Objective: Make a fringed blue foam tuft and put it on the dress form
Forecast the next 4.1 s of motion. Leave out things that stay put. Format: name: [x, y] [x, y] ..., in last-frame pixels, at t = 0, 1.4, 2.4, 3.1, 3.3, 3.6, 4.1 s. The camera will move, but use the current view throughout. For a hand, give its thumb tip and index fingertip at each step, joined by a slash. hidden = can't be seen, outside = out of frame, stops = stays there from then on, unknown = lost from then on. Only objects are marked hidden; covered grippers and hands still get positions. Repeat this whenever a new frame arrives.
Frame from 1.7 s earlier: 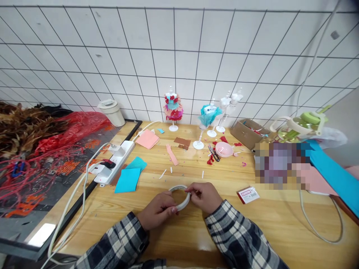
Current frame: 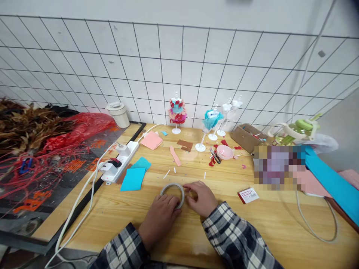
white double-sided tape roll: [172, 197] [159, 179] [172, 159] [172, 161] stops
black-handled thread snips: [215, 155] [215, 155] [217, 167] [221, 161] [212, 168] [194, 180] [194, 183]
left hand: [181, 211]/[179, 208] [171, 188]/[164, 177] [186, 168]/[180, 157] [186, 172]/[181, 159] [185, 172]/[180, 158] [187, 174]/[181, 158] [189, 175]/[182, 159]
right hand: [191, 198]/[183, 187] [186, 205]/[178, 200] [220, 171]/[224, 169] [221, 164]/[216, 162] unknown

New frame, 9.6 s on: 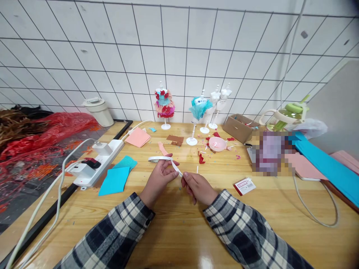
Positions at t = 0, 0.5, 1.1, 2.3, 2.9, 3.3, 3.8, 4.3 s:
left hand: [179, 172]/[173, 156] [180, 172]/[172, 154] [178, 170]/[171, 154] [181, 173]/[174, 155] [184, 174]/[175, 154] [183, 175]/[174, 155] [185, 176]/[176, 155] [188, 177]/[178, 156]

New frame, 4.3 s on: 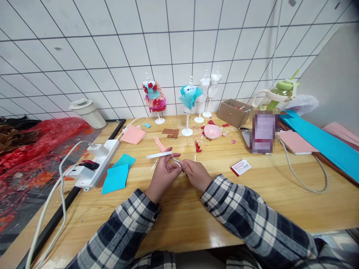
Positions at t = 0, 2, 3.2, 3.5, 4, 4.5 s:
white double-sided tape roll: [159, 155] [166, 161] [148, 157] [146, 160] [149, 162] [140, 165]
black-handled thread snips: [180, 164] [185, 164] [195, 145] [200, 156] [208, 154] [208, 154]
narrow white tape strip: hidden hidden [175, 158] [173, 161] [179, 163] [250, 177]
narrow white tape strip: hidden hidden [170, 153] [169, 152] [171, 154] [162, 163]
left hand: [184, 166]/[173, 147] [185, 177]/[183, 157] [176, 162]/[156, 146] [174, 163]/[148, 145] [174, 165]/[150, 148] [167, 164]/[146, 149]
right hand: [180, 162]/[182, 172] [185, 161]/[190, 165] [192, 151]/[191, 156] [196, 153]/[196, 149] [181, 157]/[180, 161] [242, 168]/[250, 177]

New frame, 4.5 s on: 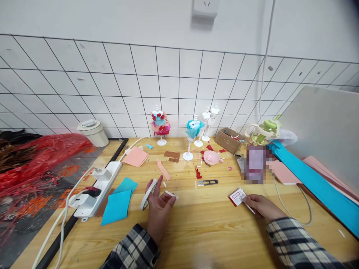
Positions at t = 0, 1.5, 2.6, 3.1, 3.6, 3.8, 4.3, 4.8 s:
white double-sided tape roll: [149, 194] [152, 195] [146, 167] stops
narrow white tape strip: [171, 194] [191, 194] [189, 191] [184, 190] [184, 193] [182, 197] [183, 196] [184, 194]
left hand: [176, 196]/[155, 179] [155, 186]/[162, 191] [168, 176]/[166, 188] [178, 192]/[179, 201] [183, 198]/[185, 201] [184, 199]/[187, 200] [191, 206]/[194, 201] [187, 200]/[189, 199]
right hand: [241, 199]/[249, 207] [193, 193]/[192, 195] [192, 190]/[190, 190] [186, 197]/[180, 194] [185, 197]/[184, 196] [184, 196]/[182, 196] [187, 196]/[186, 197] [186, 194]/[183, 194]

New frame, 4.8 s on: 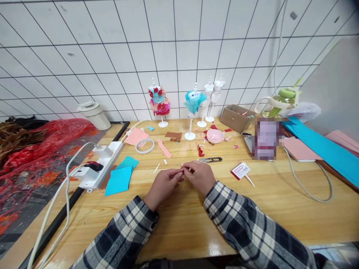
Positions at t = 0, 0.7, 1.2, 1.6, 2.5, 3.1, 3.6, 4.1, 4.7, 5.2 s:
left hand: [185, 173]/[187, 173] [179, 168]/[182, 171] [175, 166]/[174, 171] [178, 168]/[178, 174] [162, 164]/[165, 162] [170, 166]/[170, 168] [157, 164]/[153, 148] [157, 161]/[154, 154] [174, 167]/[177, 174] [174, 168]/[176, 171]
right hand: [184, 169]/[181, 169] [181, 170]/[178, 171] [184, 166]/[181, 165] [179, 171]/[179, 171] [187, 167]/[186, 169] [185, 169]/[184, 172] [184, 166]/[186, 166] [185, 166]/[187, 164] [183, 169]/[182, 169] [183, 170]/[182, 169]

